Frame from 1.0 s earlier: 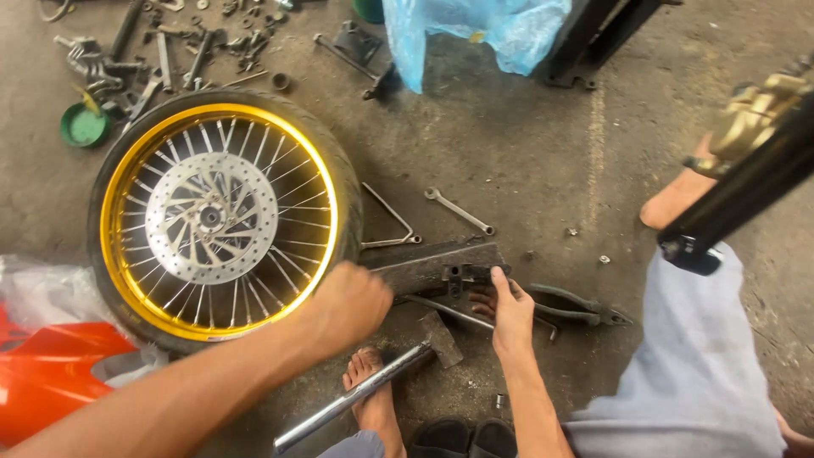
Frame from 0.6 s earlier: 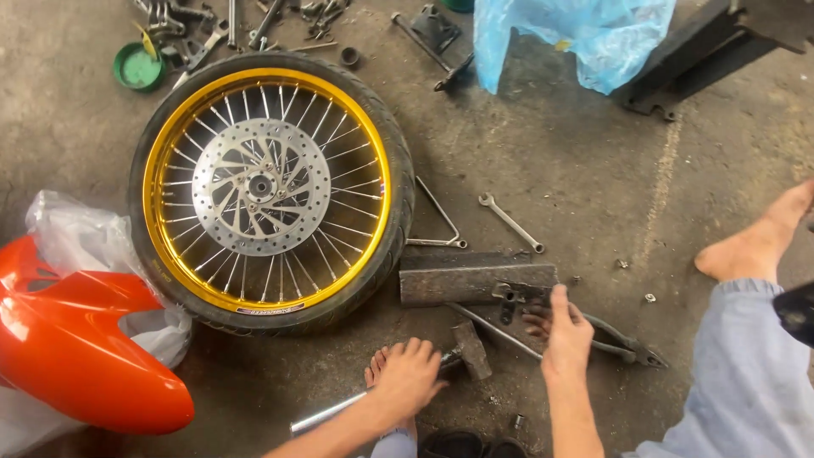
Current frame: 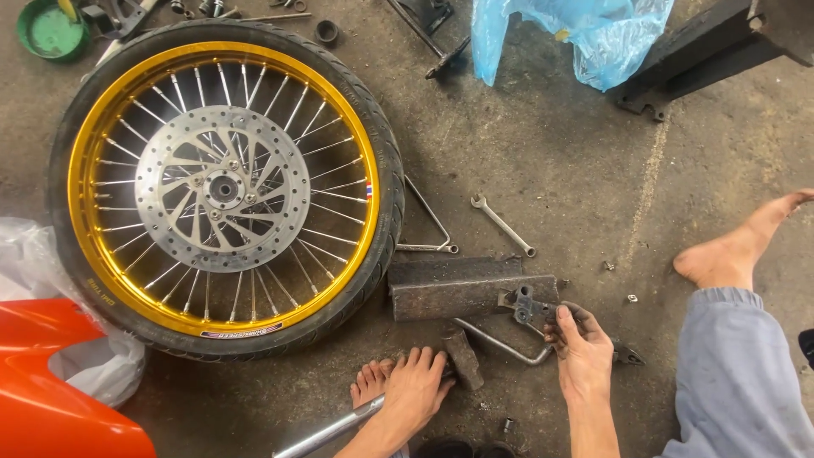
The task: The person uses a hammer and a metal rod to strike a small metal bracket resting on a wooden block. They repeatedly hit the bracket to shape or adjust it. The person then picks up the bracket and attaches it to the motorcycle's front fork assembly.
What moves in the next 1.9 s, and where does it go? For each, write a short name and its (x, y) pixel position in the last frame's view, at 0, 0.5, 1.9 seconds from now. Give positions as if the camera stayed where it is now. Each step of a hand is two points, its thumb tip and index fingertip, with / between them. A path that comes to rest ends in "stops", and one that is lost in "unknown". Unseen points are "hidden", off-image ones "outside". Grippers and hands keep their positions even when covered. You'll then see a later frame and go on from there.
small dark metal bracket: (534, 309) (527, 325) outside
left hand: (449, 380)/(440, 358) (476, 360)/(478, 340) (595, 345)/(608, 333)
right hand: (566, 313)/(566, 308) (557, 348)/(572, 327) outside/(725, 436)

